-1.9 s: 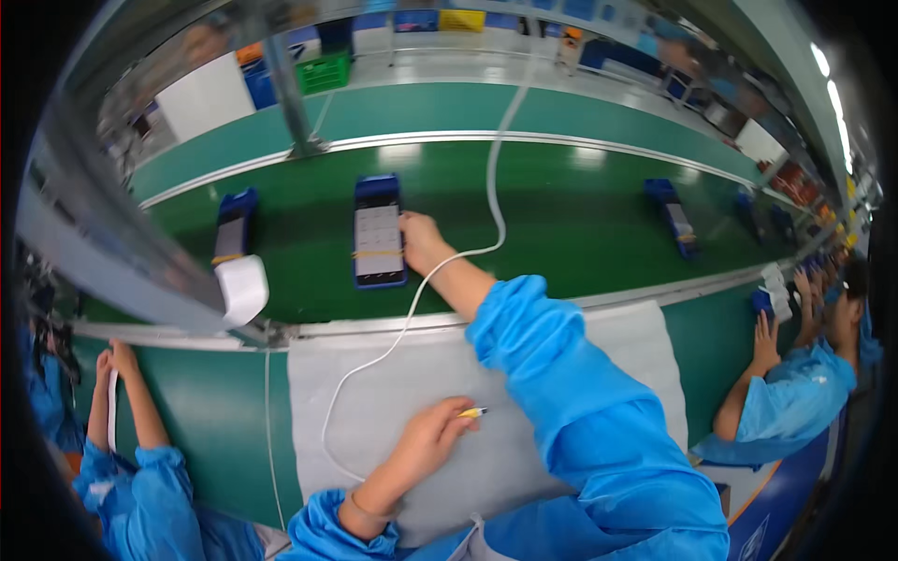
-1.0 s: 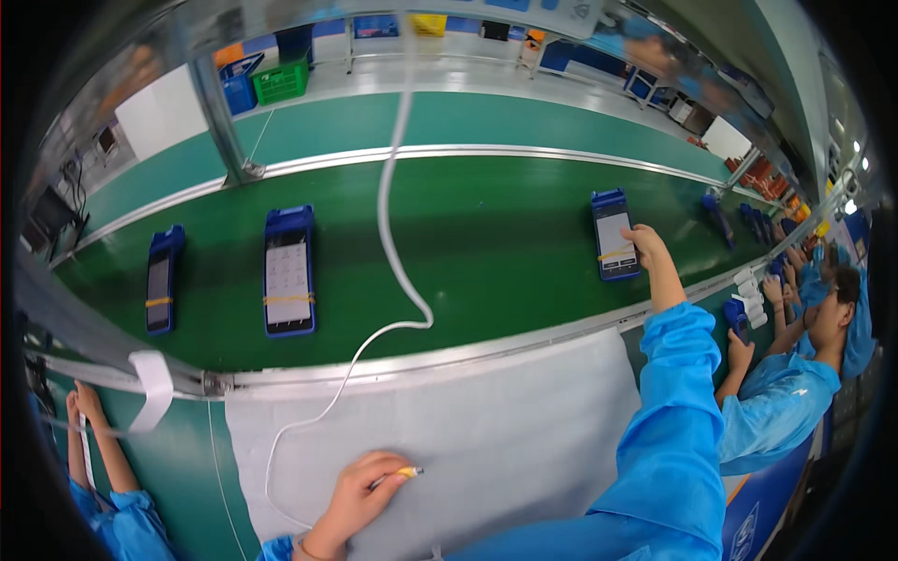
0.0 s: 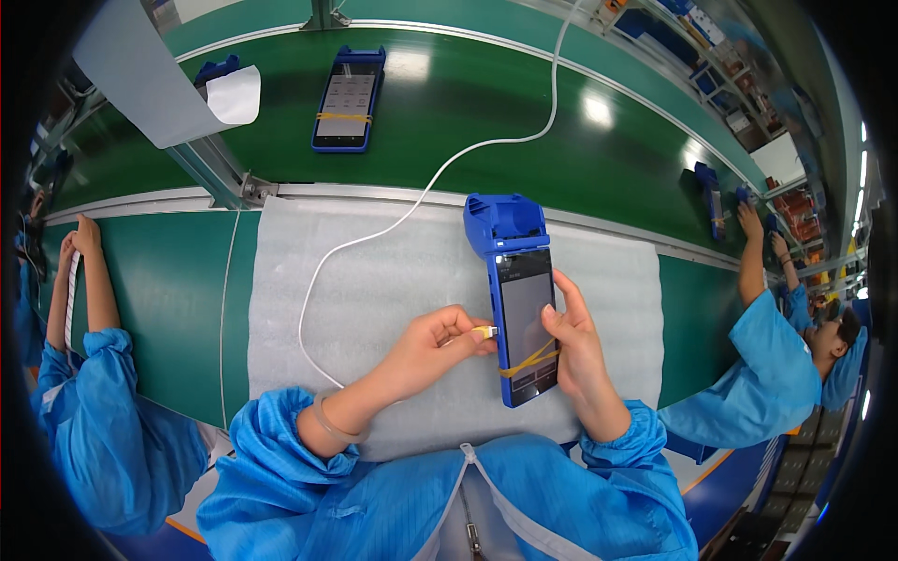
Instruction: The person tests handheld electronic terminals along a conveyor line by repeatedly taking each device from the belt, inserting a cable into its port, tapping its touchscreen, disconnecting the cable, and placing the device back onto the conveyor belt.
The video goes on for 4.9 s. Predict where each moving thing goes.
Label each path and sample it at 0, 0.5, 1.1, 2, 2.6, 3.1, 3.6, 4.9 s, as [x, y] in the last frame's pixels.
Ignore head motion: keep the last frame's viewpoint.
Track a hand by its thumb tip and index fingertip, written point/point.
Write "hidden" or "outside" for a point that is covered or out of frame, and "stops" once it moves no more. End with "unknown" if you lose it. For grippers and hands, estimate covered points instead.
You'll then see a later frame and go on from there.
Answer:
white cable with yellow plug: [429, 187] [428, 201] [426, 192] [420, 200] stops
blue handheld terminal: [516, 300] [499, 279] [490, 281] stops
left hand: [481, 333]/[477, 342] [461, 322]/[461, 324] [442, 319]/[437, 315] stops
right hand: [547, 306]/[549, 269] [526, 299]/[534, 258] [516, 356]/[525, 273] [519, 361]/[526, 272] [507, 367]/[529, 277] [496, 377]/[529, 279] [488, 369]/[530, 277] [529, 300]/[515, 270]

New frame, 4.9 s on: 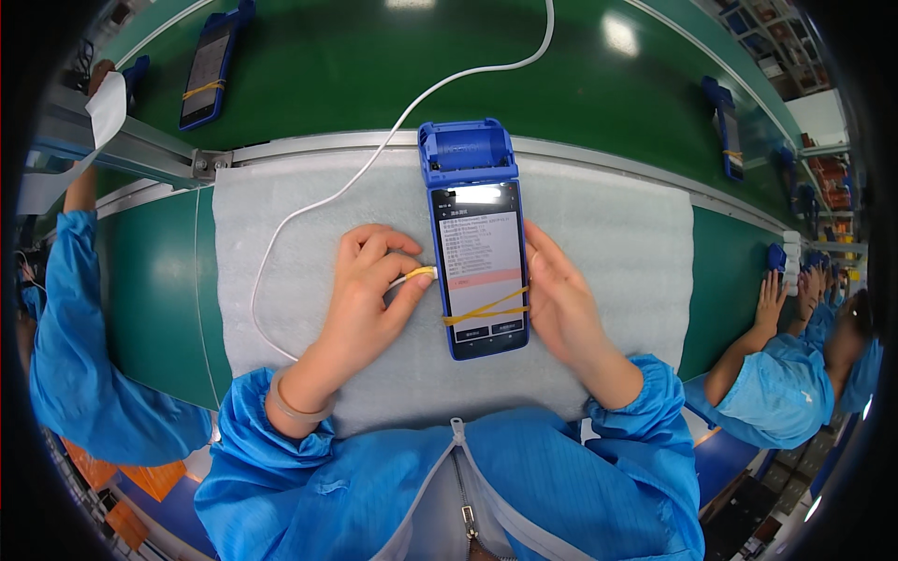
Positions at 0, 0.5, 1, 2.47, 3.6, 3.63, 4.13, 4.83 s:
white cable with yellow plug: [387, 139] [397, 138] [399, 132] [485, 103] [399, 129] [399, 130] [403, 130] [408, 130]
blue handheld terminal: [476, 240] [525, 221] [499, 166] [325, 25] stops
blue handheld terminal: [725, 128] [725, 128] [725, 128] [696, 107] [501, 257] [502, 259] [496, 258] [491, 244]
left hand: [426, 283]/[422, 275] [420, 264]/[417, 265] [456, 329]/[450, 319] [411, 285]/[427, 271] [457, 294]/[458, 303] [457, 295]/[459, 303] [449, 294]/[450, 301] [433, 284]/[426, 285]
right hand: [528, 266]/[515, 221] [575, 217]/[546, 199] [556, 163]/[530, 146] [707, 99]/[719, 110] [556, 255]/[527, 238] [558, 256]/[528, 239] [551, 259]/[527, 235] [540, 257]/[537, 223]

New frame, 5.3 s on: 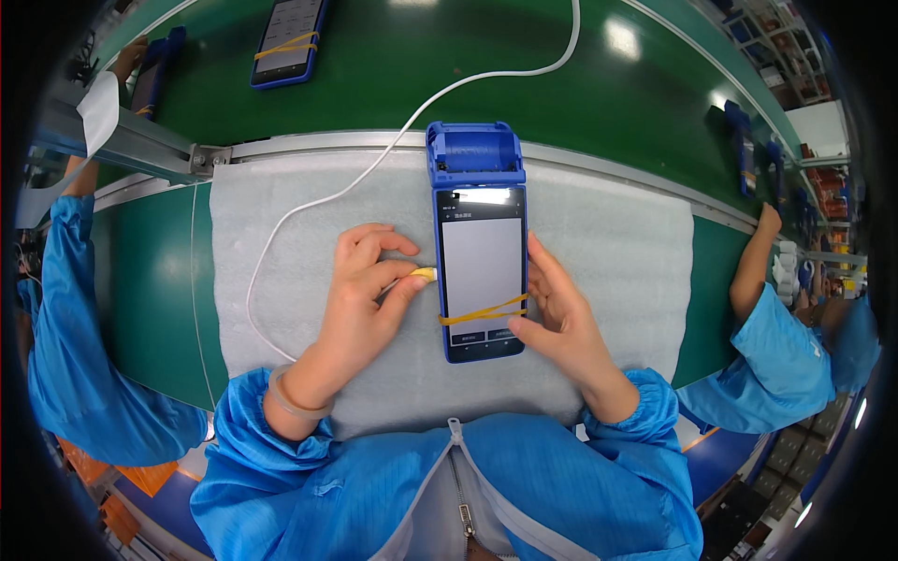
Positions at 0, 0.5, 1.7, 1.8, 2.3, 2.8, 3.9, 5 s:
white cable with yellow plug: [397, 136] [400, 134] [393, 140] [394, 141] [393, 141] [393, 141] [403, 130] [463, 81]
blue handheld terminal: [480, 243] [478, 241] [479, 242] [479, 242] [477, 243] [476, 243] [487, 244] [297, 30]
left hand: [421, 285]/[418, 279] [419, 288]/[417, 279] [419, 289]/[417, 280] [420, 288]/[418, 279] [420, 288]/[418, 279] [420, 287]/[418, 278] [421, 275]/[418, 273] [432, 304]/[433, 298]
right hand: [512, 321]/[529, 235] [506, 337]/[527, 235] [482, 341]/[536, 231] [484, 341]/[536, 231] unknown

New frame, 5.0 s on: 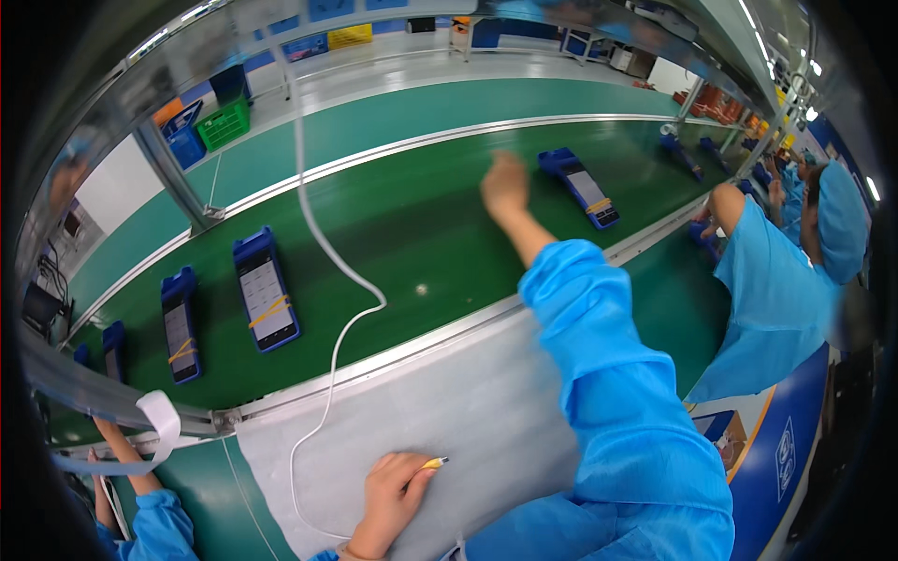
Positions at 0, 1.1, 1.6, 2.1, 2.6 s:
white cable with yellow plug: [380, 306] [347, 352] [348, 369] stops
blue handheld terminal: [579, 188] [452, 412] [441, 437] [441, 437] [438, 429]
left hand: [434, 469]/[434, 465] [433, 458]/[443, 460] [442, 459]/[452, 462] [440, 458]/[448, 463] [440, 465]/[438, 467]
right hand: [501, 170]/[499, 158] [497, 378]/[484, 348] [487, 405]/[474, 373] [484, 407]/[471, 379] [488, 406]/[478, 369]

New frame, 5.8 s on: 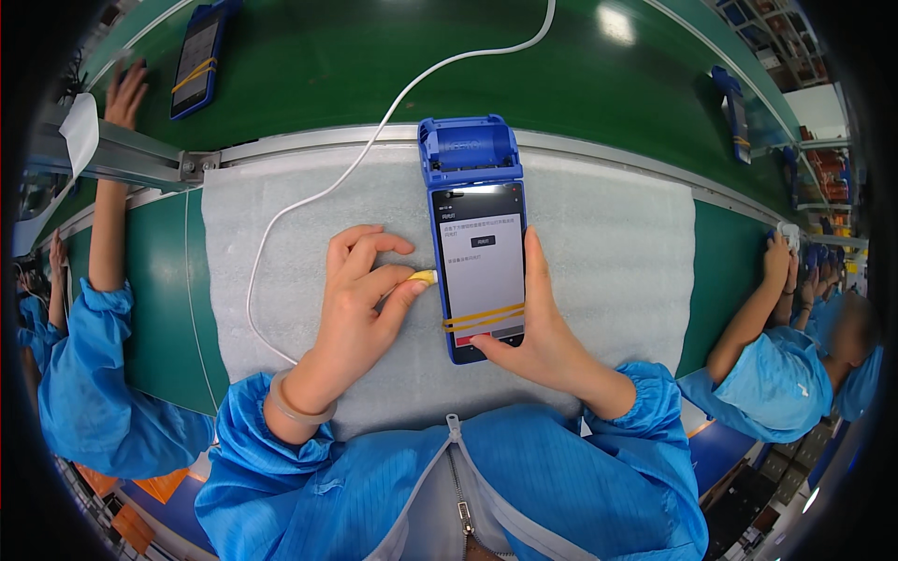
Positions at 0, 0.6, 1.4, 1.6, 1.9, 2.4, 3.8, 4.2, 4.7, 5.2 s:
white cable with yellow plug: [380, 129] [377, 129] [373, 132] [377, 132] [385, 123] [387, 82] [411, 82] [391, 113] [392, 115] [389, 132]
blue handheld terminal: [477, 241] [473, 241] [472, 243] [476, 246] [510, 229] outside [219, 41] stops
blue handheld terminal: [734, 114] [734, 114] [734, 114] [734, 114] [734, 114] [734, 114] [629, 112] [487, 257] [481, 257] [477, 246]
left hand: [420, 290]/[413, 282] [418, 289]/[411, 281] [428, 286]/[424, 270] [428, 283]/[429, 269] [427, 282]/[431, 259] [439, 291]/[436, 281] [413, 274]/[422, 275] [448, 288]/[459, 297] [445, 287]/[450, 295] [442, 293]/[433, 294]
right hand: [483, 336]/[533, 228] [475, 352]/[530, 227] [539, 248]/[511, 215] [537, 233]/[498, 215] [561, 206]/[529, 188] [375, 6]/[361, 2] [646, 125]/[634, 112] [538, 237]/[533, 189] [529, 245]/[529, 197] [528, 253]/[539, 202]

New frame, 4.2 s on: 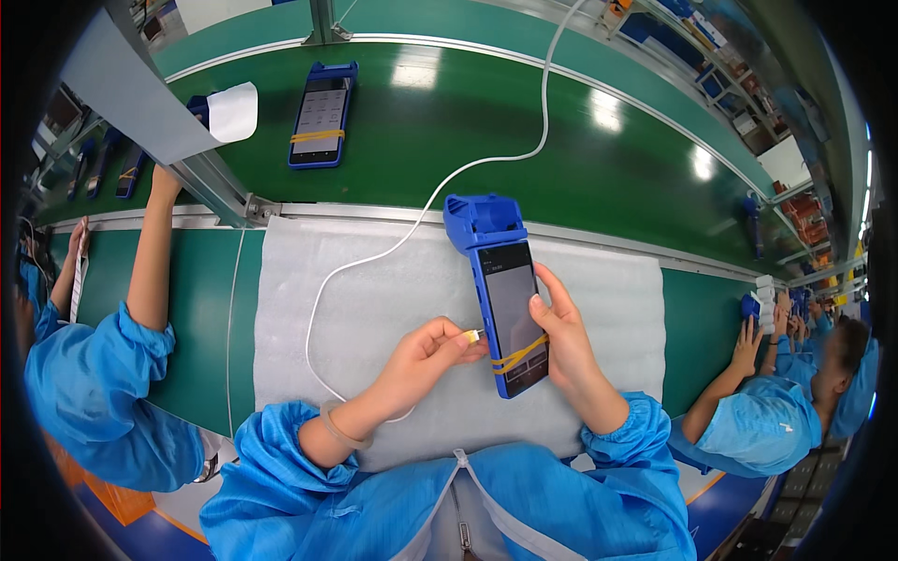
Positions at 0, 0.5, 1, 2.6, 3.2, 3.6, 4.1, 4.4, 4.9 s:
white cable with yellow plug: [431, 199] [431, 201] [427, 214] [417, 217] stops
left hand: [465, 336]/[473, 345] [462, 336]/[465, 344] [459, 341]/[452, 342] [446, 345]/[442, 340] stops
right hand: [534, 297]/[530, 264] [527, 305]/[526, 270] [527, 311]/[534, 274] [510, 382]/[527, 292] [508, 386]/[525, 297] [495, 392]/[529, 300] [491, 391]/[529, 301] [487, 388]/[531, 298] [485, 402]/[529, 299]

